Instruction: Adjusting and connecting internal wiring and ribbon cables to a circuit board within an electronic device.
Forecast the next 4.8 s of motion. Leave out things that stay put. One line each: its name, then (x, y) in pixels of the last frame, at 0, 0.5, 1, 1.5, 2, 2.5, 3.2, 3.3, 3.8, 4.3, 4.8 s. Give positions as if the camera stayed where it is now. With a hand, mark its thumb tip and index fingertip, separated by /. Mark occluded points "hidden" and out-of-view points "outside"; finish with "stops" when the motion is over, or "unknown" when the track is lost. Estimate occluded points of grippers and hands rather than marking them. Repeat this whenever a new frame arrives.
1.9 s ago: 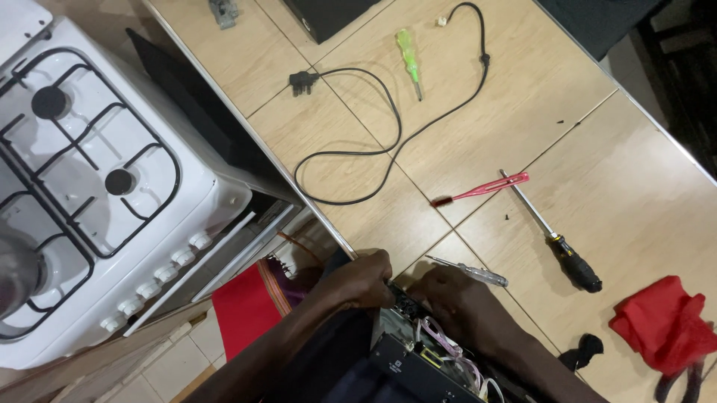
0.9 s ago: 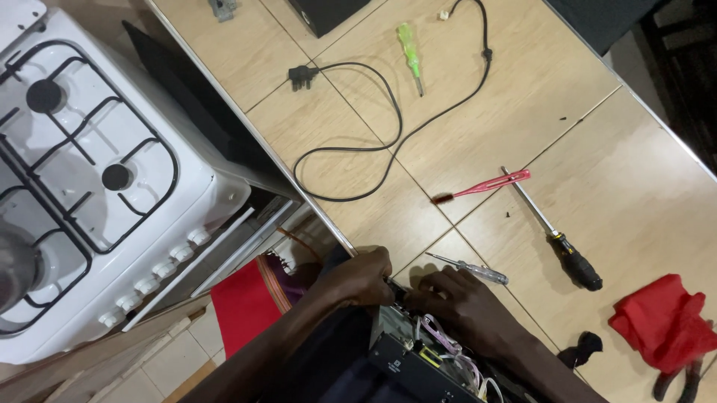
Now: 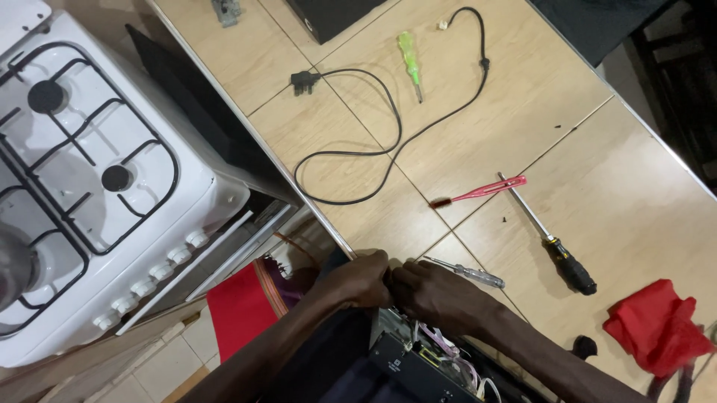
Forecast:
left hand: (386, 303)/(384, 277) (388, 302)/(385, 285) (388, 302)/(386, 275) (385, 300)/(382, 291) (380, 303)/(377, 278) (381, 305)/(377, 276) (385, 302)/(381, 279) (384, 303)/(379, 277) (388, 304)/(384, 283) (389, 303)/(386, 281) (382, 300)/(379, 278)
right hand: (395, 297)/(397, 288) (399, 291)/(386, 275) (419, 284)/(407, 281) (403, 288)/(400, 284) (428, 286)/(422, 284) (429, 295)/(425, 278) (413, 293)/(411, 276) (423, 283)/(417, 268) (403, 303)/(403, 302) (409, 301)/(415, 304) (412, 307)/(415, 303)

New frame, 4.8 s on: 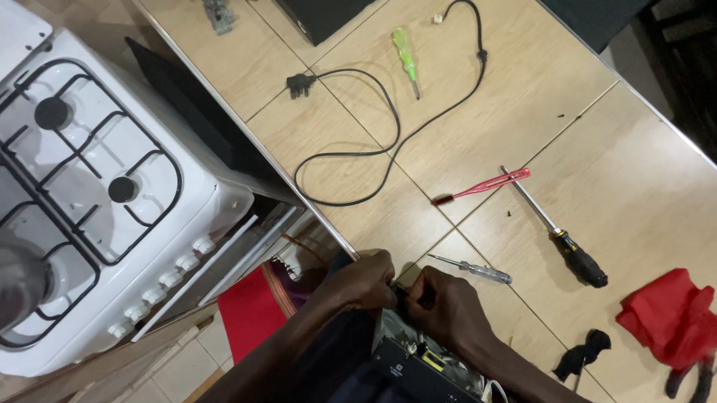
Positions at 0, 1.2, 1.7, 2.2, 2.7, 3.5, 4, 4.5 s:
right hand: (414, 306)/(417, 302) (419, 293)/(415, 294) (410, 301)/(414, 301) (420, 279)/(419, 281) (402, 277)/(402, 277) (418, 283)/(415, 273) (419, 284)/(414, 276) (417, 291)/(421, 285)

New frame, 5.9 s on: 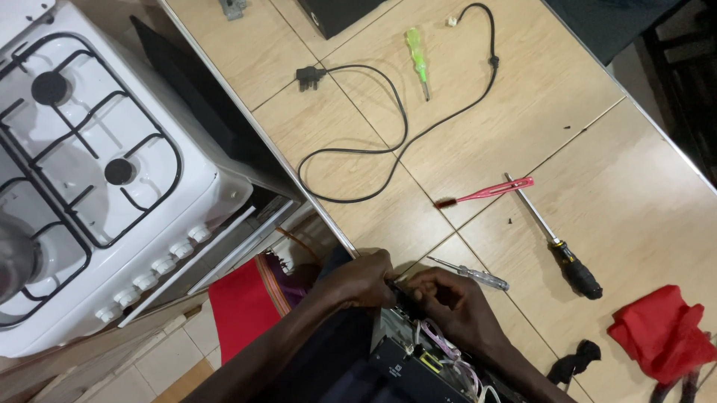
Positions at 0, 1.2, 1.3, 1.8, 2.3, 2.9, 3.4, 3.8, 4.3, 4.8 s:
left hand: (392, 304)/(386, 280) (387, 300)/(385, 281) (390, 302)/(389, 279) (395, 308)/(380, 295) (403, 311)/(391, 289) (401, 307)/(389, 273) (391, 304)/(381, 287) (393, 303)/(387, 290) (392, 305)/(388, 283) (392, 303)/(392, 283)
right hand: (412, 291)/(403, 288) (406, 304)/(411, 307) (405, 307)/(410, 309) (400, 301)/(411, 296) (397, 304)/(405, 286) (400, 299)/(395, 287) (414, 300)/(412, 295) (405, 298)/(406, 295) (414, 293)/(403, 284) (413, 301)/(417, 301)

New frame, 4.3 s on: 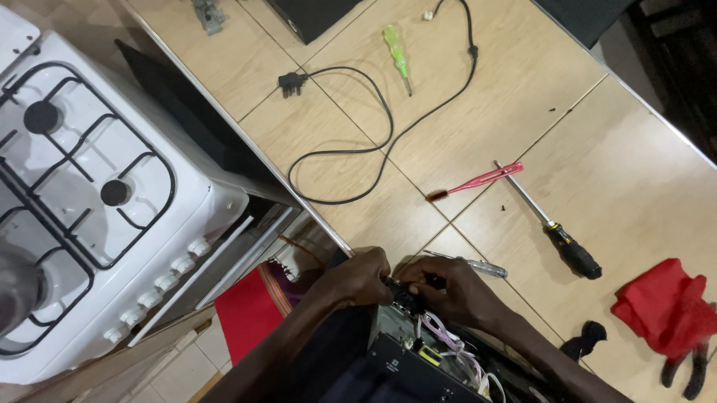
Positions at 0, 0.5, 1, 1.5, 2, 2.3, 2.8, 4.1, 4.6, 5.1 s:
left hand: (387, 301)/(383, 280) (386, 299)/(386, 279) (384, 300)/(375, 294) (384, 301)/(380, 279) (389, 299)/(382, 280) (384, 301)/(375, 289) (387, 301)/(385, 280) (384, 301)/(380, 284) (385, 300)/(377, 288) (389, 301)/(384, 282)
right hand: (407, 287)/(396, 279) (408, 296)/(412, 294) (401, 301)/(385, 283) (409, 293)/(396, 284) (408, 291)/(391, 280) (400, 284)/(399, 286) (408, 293)/(411, 294) (400, 289)/(396, 287) (402, 288)/(391, 282) (424, 269)/(427, 264)

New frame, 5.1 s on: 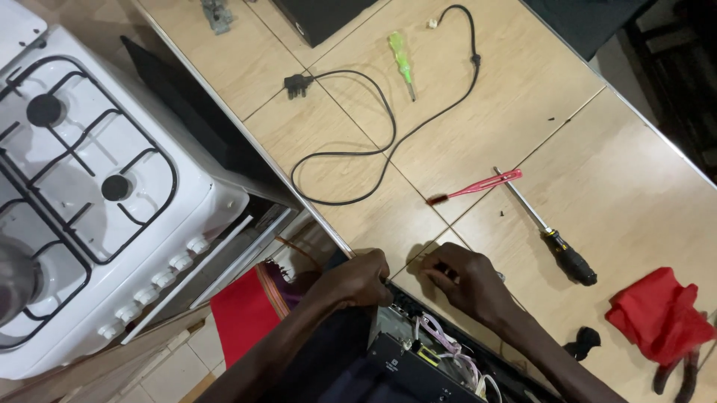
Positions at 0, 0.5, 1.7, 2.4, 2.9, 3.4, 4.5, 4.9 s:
left hand: (388, 301)/(383, 282) (385, 301)/(375, 276) (380, 300)/(372, 275) (389, 299)/(386, 280) (394, 301)/(385, 283) (385, 300)/(372, 280) (395, 294)/(388, 276) (398, 291)/(391, 277)
right hand: (424, 270)/(427, 265) (402, 298)/(409, 292) (404, 297)/(405, 296) (402, 297)/(405, 299) (409, 293)/(403, 288) (411, 301)/(414, 300) (452, 300)/(448, 302) (455, 321)/(448, 314)

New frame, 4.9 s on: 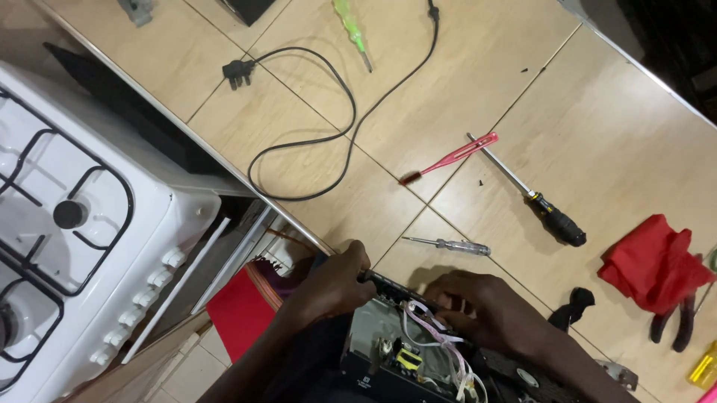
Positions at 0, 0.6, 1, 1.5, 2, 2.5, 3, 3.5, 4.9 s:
right hand: (433, 312)/(425, 305) (427, 308)/(419, 310) (421, 316)/(423, 317) (415, 308)/(415, 308) (420, 297)/(421, 307) (424, 299)/(442, 316) (425, 303)/(439, 305) (427, 302)/(446, 308) (434, 308)/(438, 308)

